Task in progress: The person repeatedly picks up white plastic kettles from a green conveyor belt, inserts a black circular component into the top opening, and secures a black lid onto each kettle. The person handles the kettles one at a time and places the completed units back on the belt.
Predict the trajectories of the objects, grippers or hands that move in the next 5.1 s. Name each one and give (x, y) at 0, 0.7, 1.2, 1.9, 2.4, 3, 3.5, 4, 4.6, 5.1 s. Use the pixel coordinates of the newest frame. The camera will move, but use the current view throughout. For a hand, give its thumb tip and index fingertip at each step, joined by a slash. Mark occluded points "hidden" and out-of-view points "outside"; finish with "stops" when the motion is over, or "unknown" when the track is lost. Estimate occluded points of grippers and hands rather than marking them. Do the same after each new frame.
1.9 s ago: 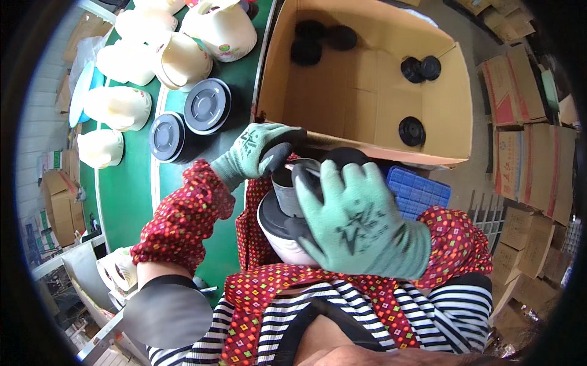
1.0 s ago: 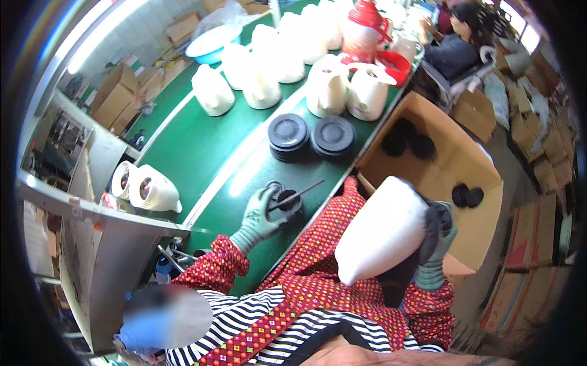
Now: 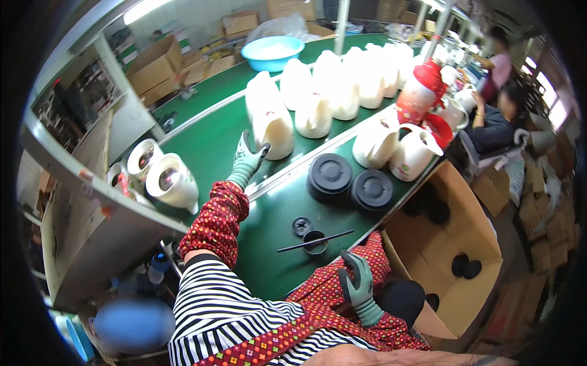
white plastic kettle: (172, 182) (215, 178) (392, 275) (333, 251) (311, 236) (378, 281) (384, 288) (395, 293) (378, 296) (394, 277)
black round lid: (372, 188) (372, 188) (372, 188) (372, 188) (370, 185) (407, 285) (409, 301) (418, 302) (412, 309) (414, 291)
left hand: (255, 148)/(234, 135) (220, 197)/(208, 187) (330, 287)/(349, 262) (310, 253)/(317, 231) (290, 229)/(303, 221) (354, 268)/(363, 257) (337, 245)/(345, 235) (352, 260)/(358, 242) (355, 275)/(364, 265) (356, 247)/(364, 229)
right hand: (337, 272)/(341, 255) (338, 262)/(350, 237) (395, 266)/(385, 250) (364, 225)/(359, 217) (356, 196)/(372, 169) (391, 305)/(418, 259) (417, 296)/(423, 263) (414, 306)/(428, 268) (373, 348)/(410, 296) (413, 285)/(421, 260)

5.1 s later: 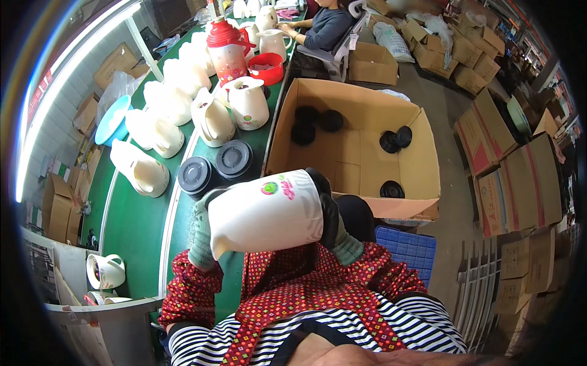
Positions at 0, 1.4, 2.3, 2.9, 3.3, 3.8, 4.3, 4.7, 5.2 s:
white plastic kettle: (266, 213) (277, 232) (328, 222) (305, 239) (315, 224) (330, 226) (299, 235) (306, 239) (306, 236)
metal socket wrench with rod handle: (222, 229) (222, 229) (225, 230) (258, 202) (309, 181) (306, 191) (303, 199) (298, 190) (230, 230)
black round lid: (321, 206) hidden hidden (299, 212) (321, 196) (333, 209) (290, 217) (292, 214) (304, 206)
left hand: (237, 213)/(235, 195) (275, 266)/(282, 236) (243, 251)/(219, 217) (242, 230)/(241, 198) (304, 190)/(312, 158) (320, 211)/(329, 164) (297, 174)/(306, 173) (286, 170)/(289, 177) (227, 234)/(216, 227)
right hand: (314, 203)/(305, 177) (279, 255)/(276, 232) (337, 189)/(342, 186) (313, 224)/(302, 206) (300, 181)/(295, 177) (315, 194)/(309, 186) (315, 228)/(313, 186) (312, 217)/(309, 182) (316, 222)/(320, 201)

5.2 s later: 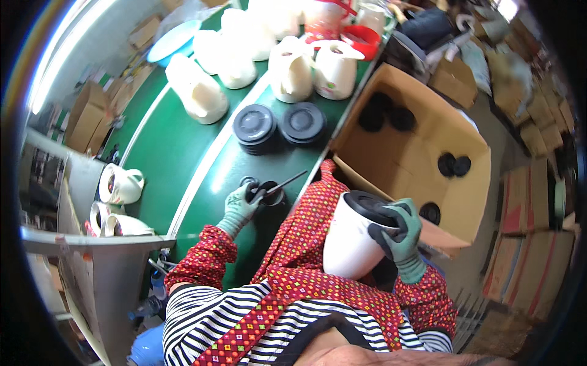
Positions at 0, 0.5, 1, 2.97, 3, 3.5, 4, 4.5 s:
white plastic kettle: (356, 238) (276, 187) (159, 115) (169, 105) stops
white plastic kettle: (120, 184) (120, 184) (120, 184) (283, 223) (283, 222) (252, 195) (274, 199) (310, 210)
black round lid: (302, 122) (302, 122) (302, 122) (302, 122) (302, 122) (305, 124) (314, 179) (366, 209)
left hand: (266, 196)/(257, 184) (250, 233)/(248, 207) (163, 122)/(164, 128) (268, 207)/(286, 190) (271, 209)/(288, 188) (249, 196)/(259, 181) (272, 197)/(283, 188) (263, 190)/(271, 181)
right hand: (372, 228)/(384, 210) (346, 159)/(327, 163) (306, 211)/(302, 194) (324, 224)/(299, 183) (316, 221)/(292, 182) (295, 143)/(300, 110) (313, 207)/(318, 147) (368, 194)/(353, 172)

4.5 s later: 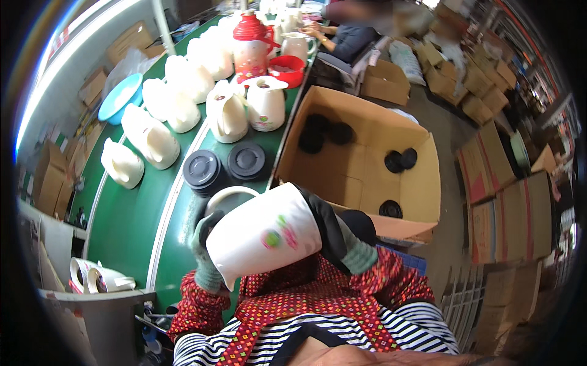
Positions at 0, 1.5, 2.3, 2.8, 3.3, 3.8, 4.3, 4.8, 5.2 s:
white plastic kettle: (264, 233) (284, 269) (287, 245) (288, 265) (293, 270) (289, 255) (323, 246) (320, 273) (338, 263)
metal socket wrench with rod handle: (225, 229) (225, 229) (225, 229) (225, 229) (225, 229) (225, 229) (225, 229) (234, 232) (326, 215)
black round lid: (315, 220) (339, 266) (336, 248) hidden hidden hidden hidden (315, 237) (335, 244)
left hand: (220, 226)/(225, 217) (258, 253)/(255, 228) (252, 225)/(251, 209) (266, 270)/(276, 221) (277, 294)/(293, 266) (285, 283)/(284, 234) (290, 292)/(270, 241) (228, 245)/(228, 223) (288, 242)/(296, 209)
right hand: (311, 206)/(294, 191) (350, 277)/(335, 234) (321, 228)/(311, 211) (307, 292)/(286, 257) (310, 292)/(296, 271) (325, 256)/(330, 223) (365, 205)/(353, 207) (320, 253)/(320, 239) (326, 214)/(317, 189)

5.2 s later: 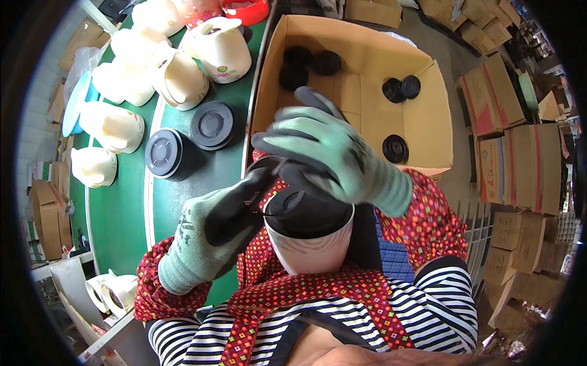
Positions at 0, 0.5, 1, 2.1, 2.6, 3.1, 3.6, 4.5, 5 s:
white plastic kettle: (310, 240) (329, 227) (313, 239) (296, 228) (207, 190) (118, 179) (118, 156) stops
white plastic kettle: (121, 293) (121, 293) (121, 293) (121, 293) (121, 293) (121, 293) (121, 293) (135, 218) (223, 199)
metal socket wrench with rod handle: (289, 178) (302, 184) (311, 188) (211, 203) (209, 201) stops
black round lid: (307, 212) (309, 219) (311, 225) (299, 193) hidden hidden hidden hidden hidden
left hand: (253, 217)/(256, 174) (351, 228)/(364, 187) (296, 182)/(289, 145) (208, 215)/(201, 213) (202, 259)/(198, 236) (125, 202)/(127, 198) (125, 190)/(107, 201) (149, 237)/(140, 230) (196, 217)/(186, 195)
right hand: (292, 176)/(272, 149) (304, 176)/(295, 157) (315, 182)/(304, 162) (313, 227)/(317, 191) (254, 144)/(232, 154) (228, 185)/(222, 176) (232, 202)/(224, 192) (167, 196)/(172, 172) (270, 176)/(260, 161)

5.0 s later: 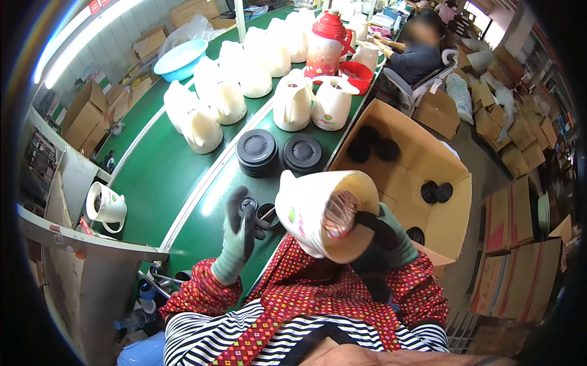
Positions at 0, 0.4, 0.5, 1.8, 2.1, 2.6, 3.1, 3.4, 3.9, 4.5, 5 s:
white plastic kettle: (326, 214) (286, 237) (283, 236) (320, 223) (334, 230) (339, 234) (345, 237) (328, 239) (321, 253) (332, 231) (343, 232)
black round lid: (302, 152) (302, 152) (302, 152) (357, 223) (371, 231) (375, 231) (380, 244) (368, 240) (359, 252) hidden hidden
left hand: (268, 219)/(264, 198) (280, 228)/(296, 214) (278, 235)/(293, 214) (307, 244)/(314, 226) (312, 234)/(314, 219) (295, 213)/(295, 196) (302, 210)/(306, 187) (293, 225)/(294, 204) (327, 250)/(338, 233) (304, 206)/(310, 187) (314, 263)/(339, 227)
right hand: (355, 217)/(345, 203) (321, 229)/(288, 194) (307, 228)/(274, 196) (356, 245)/(371, 193) (376, 241)/(379, 201) (371, 240)/(373, 201) (383, 225)/(370, 200) (376, 247)/(373, 203) (353, 292)/(356, 241) (362, 235)/(369, 209) (346, 269)/(343, 234)

